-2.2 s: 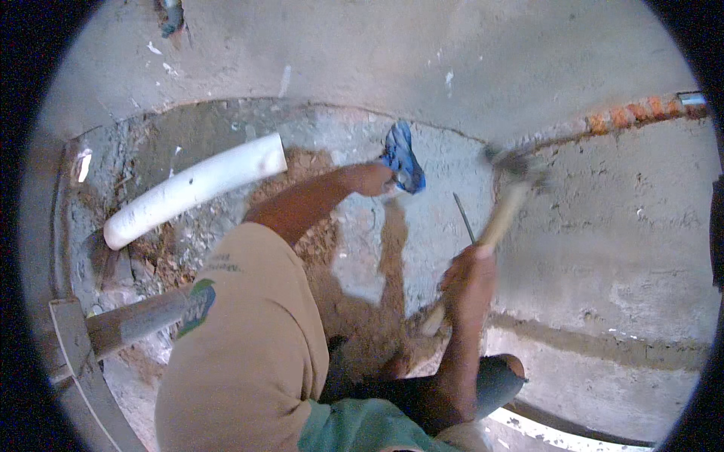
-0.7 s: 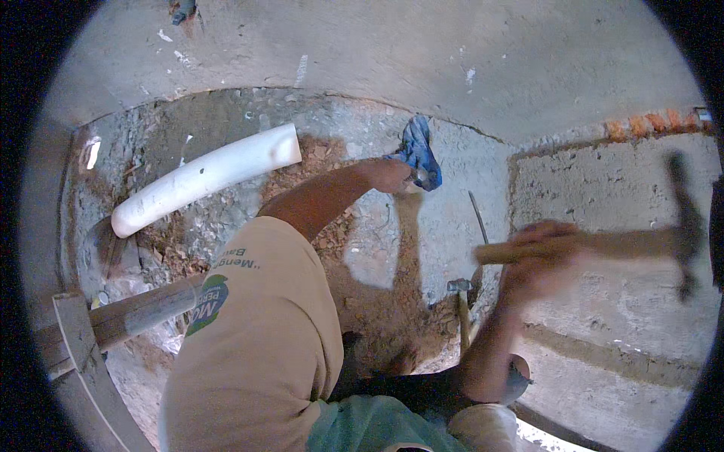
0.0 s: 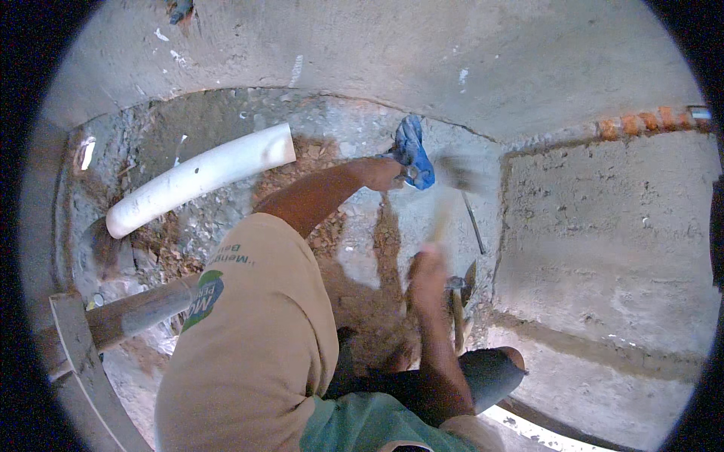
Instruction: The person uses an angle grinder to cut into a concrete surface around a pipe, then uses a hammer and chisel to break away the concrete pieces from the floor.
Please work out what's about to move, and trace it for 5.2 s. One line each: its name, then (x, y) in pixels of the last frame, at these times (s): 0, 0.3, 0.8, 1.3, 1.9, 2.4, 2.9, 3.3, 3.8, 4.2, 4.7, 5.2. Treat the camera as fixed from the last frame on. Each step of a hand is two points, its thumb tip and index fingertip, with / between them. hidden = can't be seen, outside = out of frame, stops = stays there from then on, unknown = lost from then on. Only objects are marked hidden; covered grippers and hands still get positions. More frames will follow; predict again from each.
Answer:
large ball-peen hammer with long wooden handle: (441, 220) (539, 205) (475, 187) (438, 222) (443, 222) (425, 220) (538, 216) (433, 261) (423, 272) (424, 272) (420, 275) (428, 274)
thick steel chisel with mushroomed head: (400, 176) (386, 173) (393, 148) (393, 174) (390, 176) (391, 170) (391, 170) (388, 170) (375, 144) (379, 152) (371, 138) (390, 141)
left hand: (397, 189)/(396, 184) (387, 182)/(385, 178) (390, 176)/(388, 170) (395, 187)/(393, 183) (382, 181)/(380, 175) (384, 186)/(386, 180) (389, 183)/(386, 178) (392, 177)/(382, 173) (387, 155)/(372, 153) (390, 164)/(377, 159) (383, 147)/(374, 139) (404, 152)/(386, 145)
right hand: (434, 250)/(429, 252) (522, 239)/(496, 243) (463, 237)/(448, 250) (430, 247)/(423, 262) (433, 244)/(424, 256) (431, 249)/(425, 258) (466, 243)/(459, 239) (423, 274)/(416, 291) (417, 279)/(408, 295) (418, 275)/(409, 290) stops

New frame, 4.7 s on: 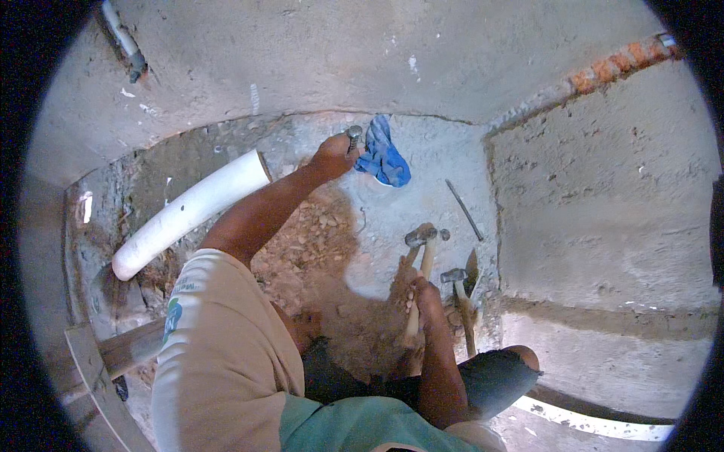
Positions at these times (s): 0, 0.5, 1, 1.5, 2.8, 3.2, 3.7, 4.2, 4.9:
large ball-peen hammer with long wooden handle: (423, 273) (431, 271) stops
thick steel chisel with mushroomed head: (351, 145) (374, 144) (410, 185) (426, 172) (376, 98) (376, 114) (383, 106) (381, 118) (360, 122)
crumpled blue cloth: (382, 155) (393, 162) (406, 156) (399, 167) stops
left hand: (364, 151)/(354, 145) (389, 152)/(371, 149) (409, 188)/(410, 185) (432, 179)/(429, 166) (387, 102)/(379, 98) (381, 123)/(375, 116) (388, 107)/(385, 96) (381, 117)/(380, 110) (354, 125)/(356, 116)
right hand: (420, 274)/(413, 286) (423, 276)/(416, 290) (430, 279)/(422, 288) (434, 277)/(424, 290) (433, 274)/(423, 287) (434, 277)/(426, 290) (439, 280)/(429, 293) (437, 273)/(429, 289) (432, 267)/(425, 283)

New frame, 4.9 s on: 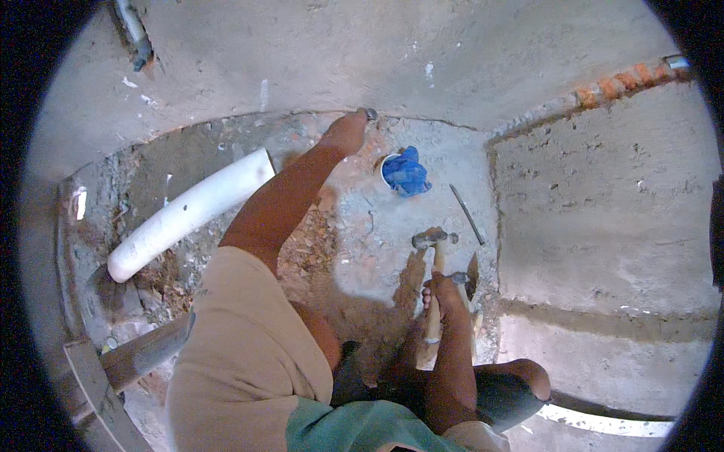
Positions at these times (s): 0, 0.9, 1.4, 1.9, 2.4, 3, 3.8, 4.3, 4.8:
large ball-peen hammer with long wooden handle: (437, 275) (412, 281) stops
thick steel chisel with mushroomed head: (363, 124) (387, 113) outside (228, 17) hidden hidden hidden hidden hidden
masonry trowel with wooden handle: (472, 282) (472, 282) (470, 275) (513, 195) (356, 185) (367, 170) (305, 177) (354, 167) (439, 159)
left hand: (357, 127)/(358, 118) (396, 110)/(388, 95) unknown
right hand: (433, 269)/(426, 285) (514, 310)/(509, 312) (484, 311)/(485, 311) (519, 234)/(508, 240) (333, 193)/(342, 202) (333, 169)/(344, 180) (286, 203)/(299, 203) (325, 161)/(329, 169) (442, 153)/(433, 163)

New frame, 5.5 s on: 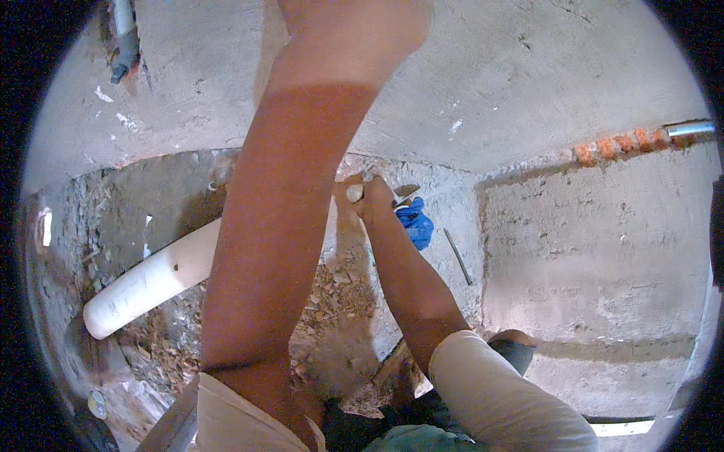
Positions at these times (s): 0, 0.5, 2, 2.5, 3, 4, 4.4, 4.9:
large ball-peen hammer with long wooden handle: (393, 359) (393, 359) (393, 359) (393, 359) (393, 359) (542, 312) (466, 285) (583, 276)
thick steel chisel with mushroomed head: hidden hidden outside (368, 159) (371, 183) (379, 204) stops
masonry trowel with wooden handle: (396, 199) (370, 211) (332, 220) (458, 268) (454, 301) (479, 313) (497, 322) (497, 322)
left hand: outside outside outside (386, 146)/(373, 139) (378, 183)/(371, 170) (389, 208)/(382, 197) (391, 210)/(386, 201) (393, 212)/(387, 204)
right hand: (368, 175)/(362, 180) (341, 217)/(343, 215) (326, 246)/(337, 237) (452, 275)/(453, 278) (403, 319)/(410, 330) (494, 301)/(485, 302) (437, 291)/(442, 291) (530, 266)/(499, 262)

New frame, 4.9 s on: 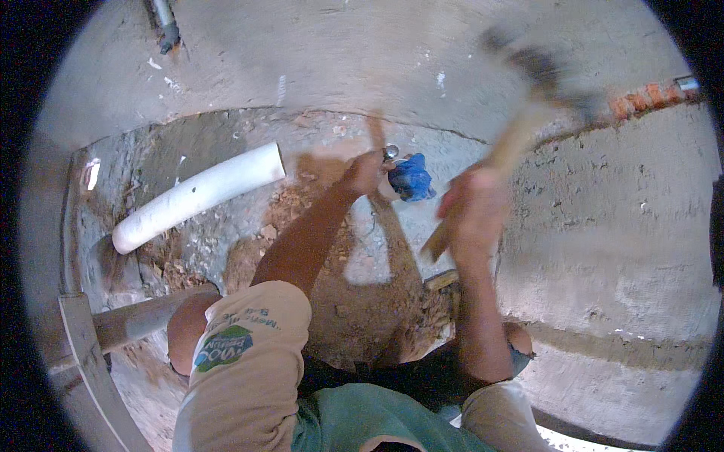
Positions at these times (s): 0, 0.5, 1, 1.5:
large ball-peen hammer with long wooden handle: (509, 147) (632, 125) (552, 145) (446, 187)
right hand: (478, 173)/(460, 184) (605, 148)/(542, 138) (554, 169)/(507, 183) (446, 201)/(431, 223)

